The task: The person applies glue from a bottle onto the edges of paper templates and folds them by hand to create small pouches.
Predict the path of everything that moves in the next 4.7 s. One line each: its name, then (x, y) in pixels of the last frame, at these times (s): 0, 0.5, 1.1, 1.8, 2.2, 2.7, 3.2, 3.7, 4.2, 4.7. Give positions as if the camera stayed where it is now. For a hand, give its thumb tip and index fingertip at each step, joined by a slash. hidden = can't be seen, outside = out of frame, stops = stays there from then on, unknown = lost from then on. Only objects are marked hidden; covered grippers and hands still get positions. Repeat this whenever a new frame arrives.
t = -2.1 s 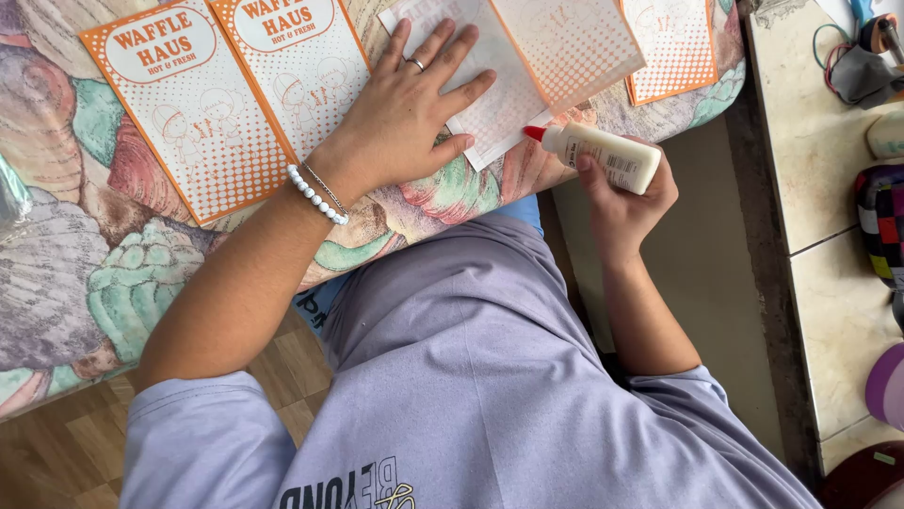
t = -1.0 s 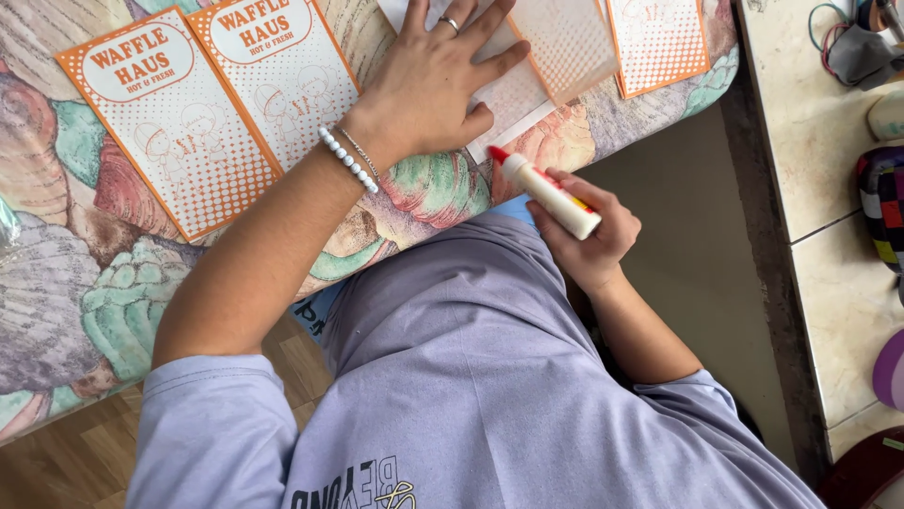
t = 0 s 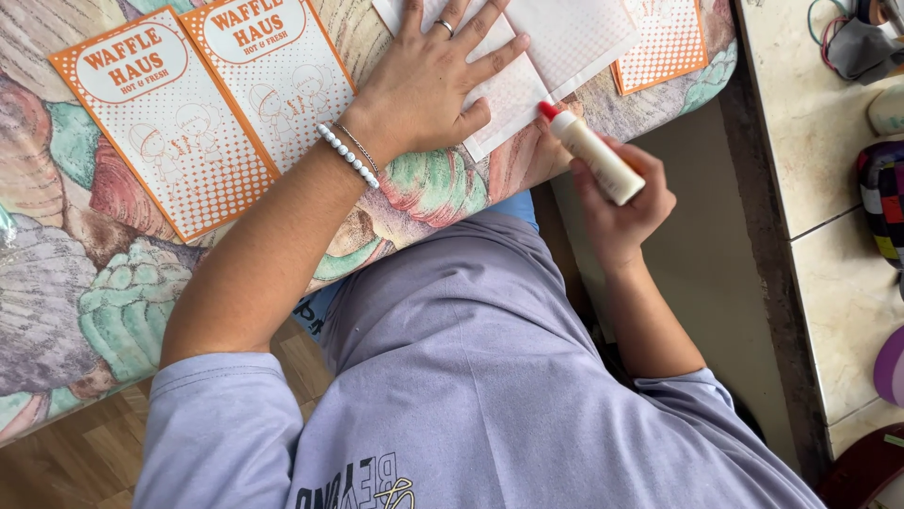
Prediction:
white glue bottle with red tip: (596, 157) (605, 155) (590, 170) (605, 129) (580, 143) (642, 140) (668, 131) (613, 160) (570, 188) (588, 172)
orange and white Waffle Haus paper template: (521, 49) (522, 49) (523, 50) (526, 53) (524, 52) (523, 54) (484, 57) (469, 66) (460, 69) (459, 67)
left hand: (490, 102)/(527, 37) (490, 102)/(528, 37) (492, 103)/(529, 37) (492, 101)/(529, 35) (492, 101)/(529, 36) (486, 80)/(513, 44) (478, 110)/(515, 72) (497, 116)/(514, 67) (488, 122)/(507, 69) (486, 121)/(506, 69)
right hand: (577, 160)/(613, 153) (587, 157)/(622, 150) (573, 181)/(610, 164) (593, 129)/(610, 133) (569, 144)/(581, 146) (673, 135)/(643, 119) (683, 132)/(668, 117) (603, 168)/(623, 156) (554, 202)/(586, 182) (572, 185)/(605, 167)

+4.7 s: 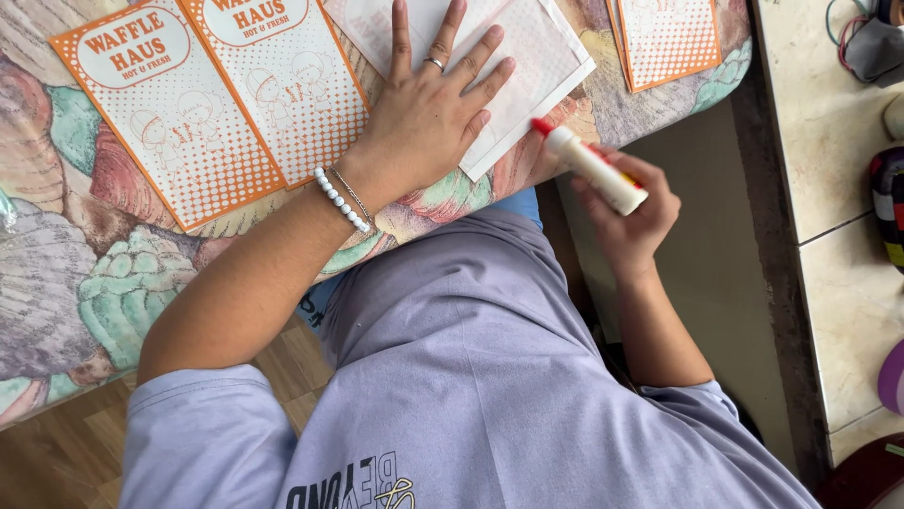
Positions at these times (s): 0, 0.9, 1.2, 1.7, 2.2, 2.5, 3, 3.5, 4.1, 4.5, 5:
white glue bottle with red tip: (595, 170) (545, 207) (613, 152) (641, 122) (656, 116) (593, 174) (603, 152) (594, 161) (594, 157) (669, 103) (687, 92)
right hand: (577, 183)/(612, 166) (535, 227)/(562, 200) (596, 162)/(633, 145) (622, 129)/(663, 119) (635, 122)/(679, 110) (579, 184)/(611, 164) (589, 165)/(625, 138) (582, 175)/(606, 154) (584, 171)/(608, 150) (652, 109)/(691, 96) (671, 100)/(708, 86)

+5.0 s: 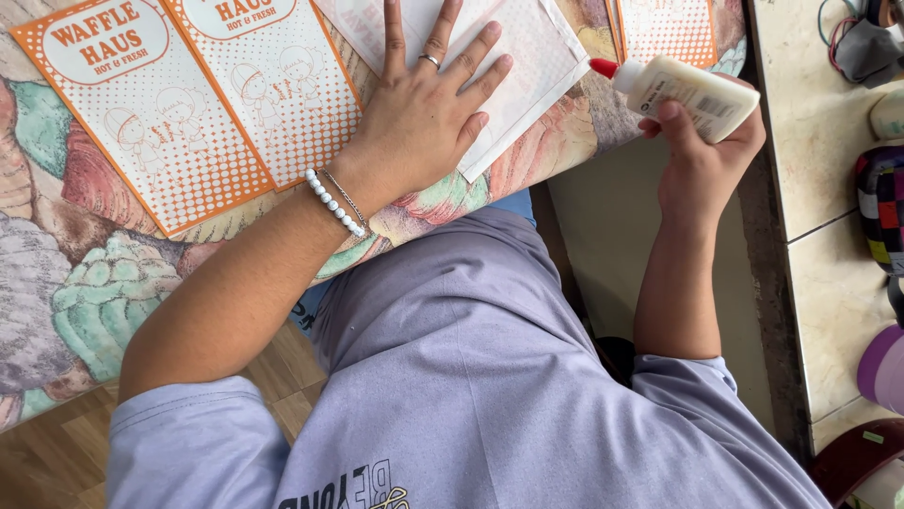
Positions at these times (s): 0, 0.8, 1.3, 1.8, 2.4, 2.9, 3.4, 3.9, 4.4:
white glue bottle with red tip: (685, 96) (851, 148) (848, 123) stops
orange and white Waffle Haus paper template: (459, 59) (480, 48) (468, 50) (488, 69) (490, 74) (500, 112) (507, 107) (501, 138) (493, 150)
left hand: (493, 114)/(511, 59) (439, 35)/outside (436, 53)/outside (462, 88)/outside (540, 19)/outside (513, 50)/outside outside (514, 74)/outside (524, 31)/outside
right hand: (666, 102)/(703, 88) (815, 135)/(887, 130) (804, 115)/(898, 110) (850, 152)/(852, 182) (589, 91)/(626, 69) (580, 68)/outside (595, 45)/outside (571, 61)/outside (574, 73)/(560, 23)

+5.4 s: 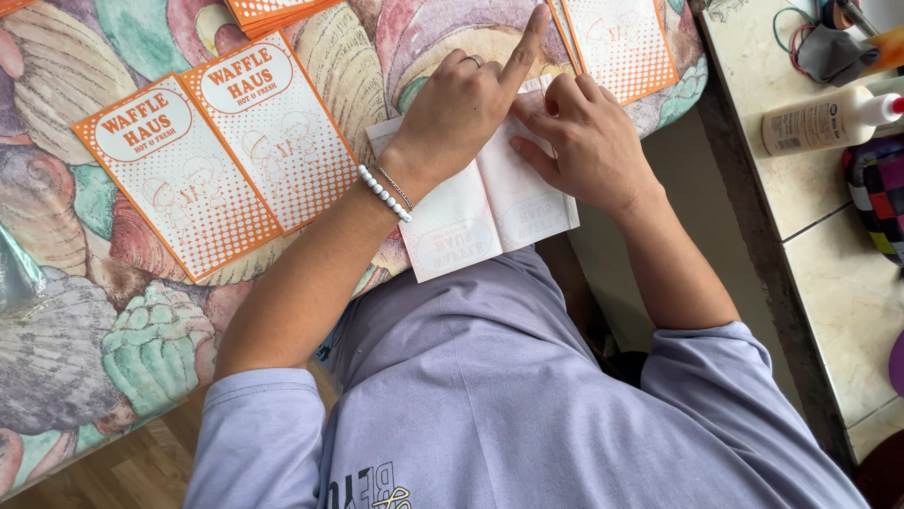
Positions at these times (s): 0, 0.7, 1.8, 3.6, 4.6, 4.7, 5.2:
orange and white Waffle Haus paper template: (480, 181) (479, 179) (482, 201) (482, 201) (500, 180) stops
left hand: (484, 83)/(542, 18) (494, 84)/(539, 16) outside (49, 156)/(5, 125) (473, 135)/(466, 98) stops
right hand: (518, 137)/(521, 110) (514, 136)/(529, 91) (193, 135)/(138, 109) outside (520, 148)/(514, 109) (527, 147)/(518, 104) (547, 138)/(550, 99)

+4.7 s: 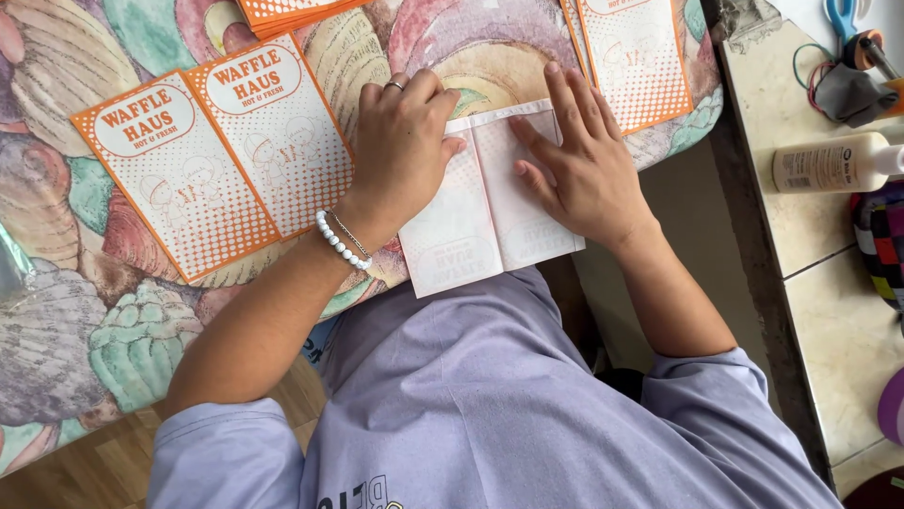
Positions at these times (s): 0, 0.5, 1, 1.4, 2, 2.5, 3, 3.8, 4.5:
orange and white Waffle Haus paper template: (486, 195) (487, 196) (495, 192) (515, 193) (544, 168) (547, 174) (532, 176) (462, 253) (453, 250)
left hand: (463, 148)/(453, 112) (463, 148)/(455, 112) (456, 156)/(435, 101) (466, 159)/(431, 65) (505, 102)/(500, 84) (520, 87)/(499, 77) (486, 175)/(474, 121) (436, 226)/(423, 204) (428, 213)/(424, 205)
right hand: (516, 166)/(511, 119) (538, 158)/(544, 116) (621, 206)/(661, 157) (578, 220)/(661, 164) (619, 234)/(641, 171) (582, 220)/(655, 160) (592, 209)/(677, 136) (496, 207)/(615, 92) (458, 219)/(513, 97)

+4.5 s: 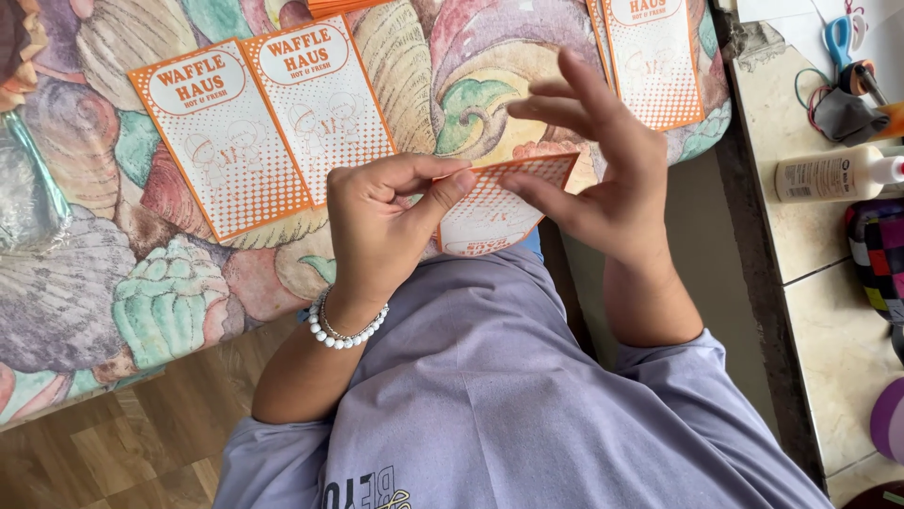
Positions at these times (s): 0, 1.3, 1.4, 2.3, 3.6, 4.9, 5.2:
orange and white Waffle Haus paper template: (494, 205) (485, 151) (493, 155) (510, 165) (504, 186) stops
left hand: (472, 172)/(467, 166) (387, 115)/(366, 96) (392, 116)/(377, 109) (415, 148)/(410, 144) (475, 161)/(464, 138) (479, 150)/(472, 141) (473, 149)/(471, 150)
right hand: (499, 178)/(569, 58) (552, 128)/(658, 34) (563, 124)/(668, 32) (573, 105)/(673, 1) (540, 140)/(551, 107) (546, 130)/(569, 83) (545, 125)/(562, 85)

